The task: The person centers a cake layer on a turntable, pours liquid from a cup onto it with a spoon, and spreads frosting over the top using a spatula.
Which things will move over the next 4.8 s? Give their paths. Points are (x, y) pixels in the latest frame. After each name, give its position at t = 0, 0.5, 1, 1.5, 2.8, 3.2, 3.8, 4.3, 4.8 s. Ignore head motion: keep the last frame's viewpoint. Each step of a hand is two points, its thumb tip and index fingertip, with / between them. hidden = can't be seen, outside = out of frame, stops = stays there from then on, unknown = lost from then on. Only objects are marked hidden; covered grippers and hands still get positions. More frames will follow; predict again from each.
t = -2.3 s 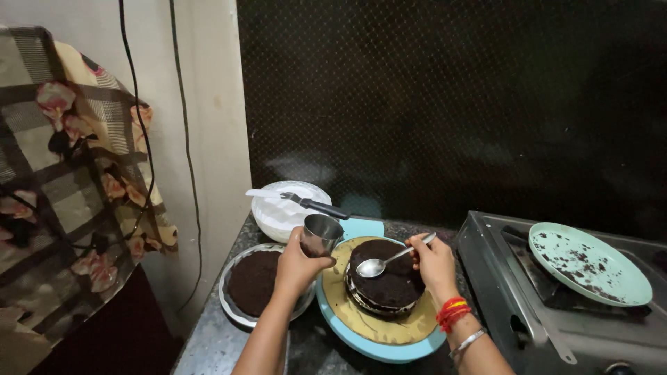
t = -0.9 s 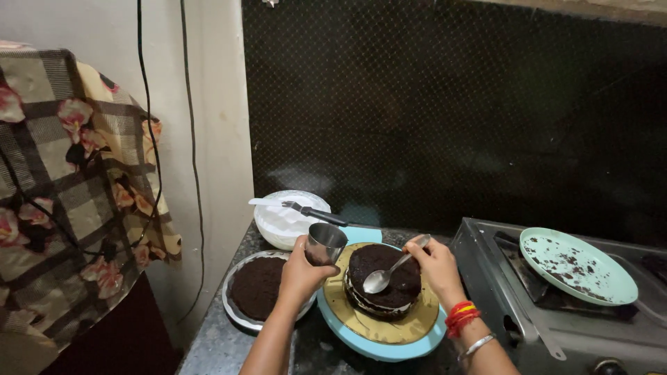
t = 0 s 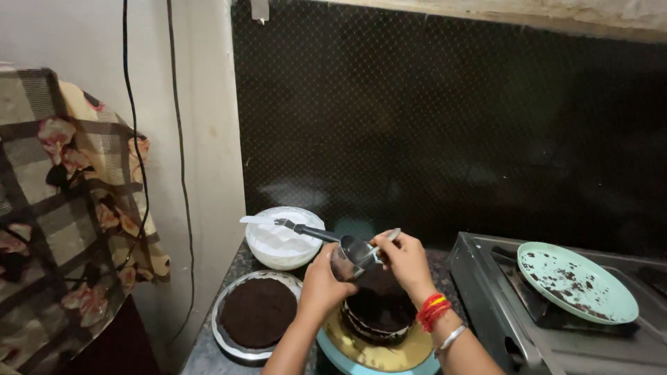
steel cup: (351, 259) (321, 264) (315, 268) (313, 266) (345, 256) (314, 262) (316, 267) (316, 266) (321, 264)
steel spoon: (375, 249) (405, 266) (399, 263) (381, 266) (377, 250) (405, 267) (391, 269) (380, 268) (390, 240)
left hand: (354, 287)/(341, 245) (332, 288)/(311, 256) (328, 292)/(309, 263) (328, 291)/(311, 263) (350, 282)/(337, 245) (328, 285)/(306, 260) (332, 292)/(310, 263) (331, 291)/(307, 262) (332, 290)/(312, 258)
right hand: (378, 237)/(374, 244) (427, 251)/(420, 256) (421, 250)/(416, 256) (398, 251)/(393, 257) (391, 237)/(384, 243) (427, 252)/(419, 258) (413, 253)/(407, 258) (398, 252)/(393, 257) (414, 229)/(406, 231)

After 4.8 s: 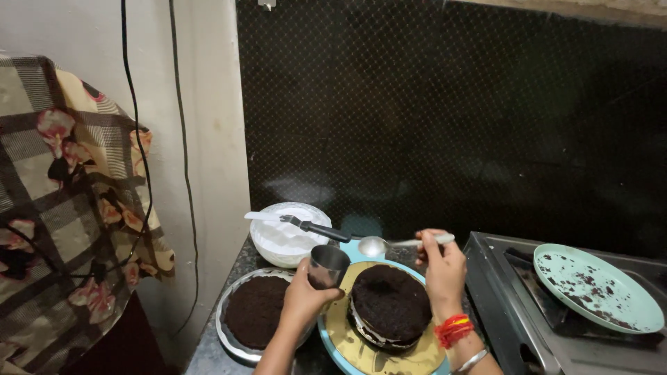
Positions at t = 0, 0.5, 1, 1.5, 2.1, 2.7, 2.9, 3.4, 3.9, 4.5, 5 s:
steel cup: (328, 267) (353, 258) (327, 265) (328, 268) (330, 269) (356, 255) (366, 255) (335, 267) (331, 265) (335, 268) (337, 266)
steel spoon: (402, 244) (390, 254) (418, 274) (401, 271) (398, 263) (391, 246) (394, 254) (417, 267) (410, 270) (398, 268) (417, 266)
left hand: (340, 295)/(319, 259) (358, 287)/(343, 248) (339, 291)/(318, 259) (342, 293)/(318, 263) (343, 296)/(322, 262) (359, 284)/(345, 243) (369, 283)/(356, 239) (347, 293)/(322, 259) (344, 291)/(325, 260) (348, 294)/(330, 262) (349, 292)/(331, 260)
right hand: (428, 232)/(419, 234) (402, 242)/(394, 247) (442, 260)/(433, 266) (424, 256)/(417, 261) (416, 251)/(412, 254) (403, 234)/(397, 240) (399, 240)/(392, 246) (442, 253)/(433, 257) (432, 257)/(426, 262) (417, 254)/(412, 258) (437, 255)/(433, 259)

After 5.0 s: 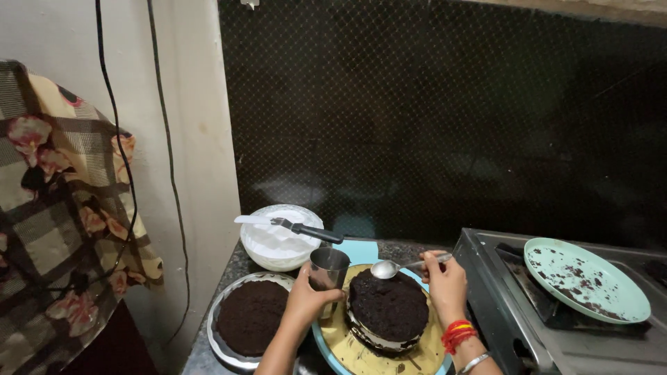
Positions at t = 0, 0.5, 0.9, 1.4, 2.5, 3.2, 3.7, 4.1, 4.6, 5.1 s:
steel cup: (328, 269) (351, 256) (341, 259) (327, 270) (323, 268) (326, 270) (353, 259) (338, 263) (327, 271) (326, 270)
steel spoon: (409, 266) (377, 244) (387, 247) (414, 272) (389, 274) (413, 262) (384, 249) (393, 252) (418, 274) (398, 268)
left hand: (341, 295)/(322, 263) (351, 287)/(338, 242) (350, 287)/(326, 247) (339, 294)/(323, 264) (339, 295)/(317, 262) (340, 296)/(323, 266) (354, 289)/(341, 242) (347, 290)/(326, 249) (338, 296)/(318, 262) (337, 296)/(318, 261)
right hand: (428, 253)/(424, 258) (387, 234)/(382, 238) (414, 233)/(406, 239) (438, 259)/(430, 264) (409, 255)/(403, 262) (432, 251)/(429, 255) (392, 235)/(388, 242) (420, 239)/(413, 243) (441, 261)/(433, 266) (420, 253)/(414, 258)

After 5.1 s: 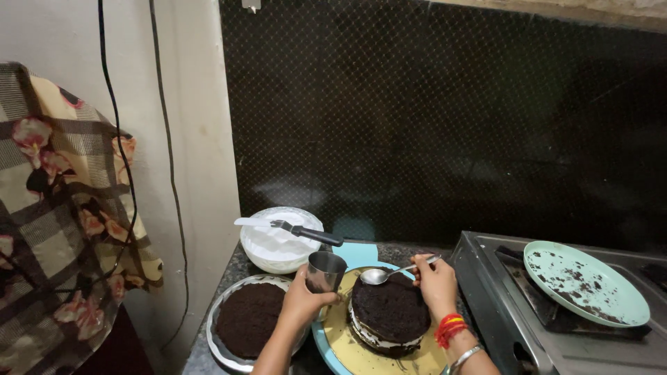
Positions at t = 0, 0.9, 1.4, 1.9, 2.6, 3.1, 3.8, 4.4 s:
steel cup: (325, 273) (327, 273) (327, 273) (329, 274) (349, 263) (327, 276) (327, 277) (345, 267)
steel spoon: (397, 271) (399, 267) (411, 271) (416, 249) (402, 252) (421, 280) (413, 283) (423, 254)
left hand: (337, 298)/(317, 264) (337, 301)/(319, 268) (339, 298)/(320, 267) (341, 301)/(323, 269) (357, 291)/(339, 253) (338, 301)/(319, 269) (338, 303)/(321, 272) (354, 296)/(334, 256)
right hand: (419, 255)/(413, 260) (419, 253)/(414, 258) (433, 259)/(427, 264) (436, 239)/(429, 240) (428, 239)/(419, 245) (445, 268)/(437, 272) (436, 268)/(429, 273) (452, 245)/(442, 246)

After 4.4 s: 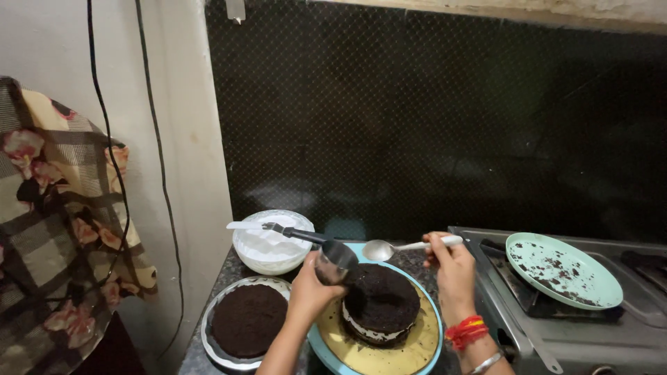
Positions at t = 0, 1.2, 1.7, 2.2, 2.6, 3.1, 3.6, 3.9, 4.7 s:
steel cup: (335, 262) (321, 274) (322, 275) (323, 276) (325, 276) (356, 259) (323, 274) stops
steel spoon: (409, 247) (420, 281) (419, 283) (426, 280) (417, 256) (382, 255) (409, 260) (422, 272) (430, 276)
left hand: (343, 290)/(324, 252) (334, 299)/(304, 265) (333, 301)/(307, 266) (333, 302)/(312, 269) (335, 303)/(316, 269) (359, 286)/(345, 244) (333, 297)/(311, 262) stops
right hand: (435, 236)/(426, 238) (441, 266)/(434, 272) (442, 266)/(433, 273) (448, 266)/(440, 271) (440, 251)/(432, 251) (388, 243)/(381, 249) (433, 247)/(425, 252) (444, 260)/(436, 264) (453, 262)/(446, 267)

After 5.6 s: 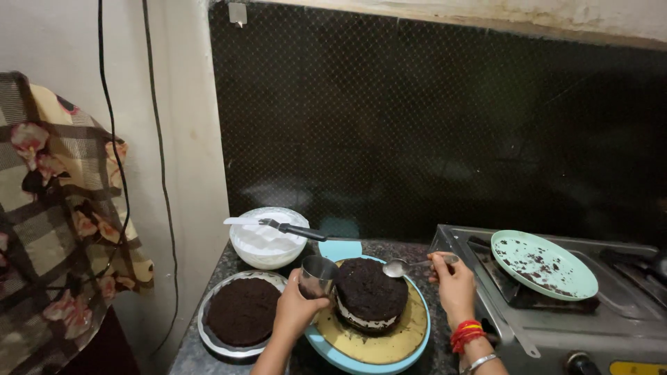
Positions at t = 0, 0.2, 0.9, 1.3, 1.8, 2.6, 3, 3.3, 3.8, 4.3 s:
steel cup: (317, 276) (320, 268) (333, 258) (319, 260) (321, 265) (319, 265) (313, 264) (313, 262) (322, 259) (340, 249)
steel spoon: (417, 264) (409, 245) (396, 241) (404, 261) (432, 273) (418, 289) (403, 286) (420, 287) (404, 240) (370, 246)
left hand: (328, 302)/(308, 270) (331, 295)/(312, 262) (340, 282)/(323, 249) (329, 285)/(305, 254) (332, 289)/(308, 256) (332, 293)/(309, 258) (327, 290)/(305, 257) (326, 287)/(305, 256) (331, 286)/(313, 249) (342, 275)/(328, 235)
right hand: (436, 255)/(430, 256) (433, 239)/(423, 239) (420, 230)/(412, 234) (425, 251)/(418, 255) (453, 259)/(447, 266) (438, 267)/(431, 275) (421, 264)/(416, 270) (439, 264)/(433, 269) (428, 231)/(418, 234) (388, 229)/(381, 235)

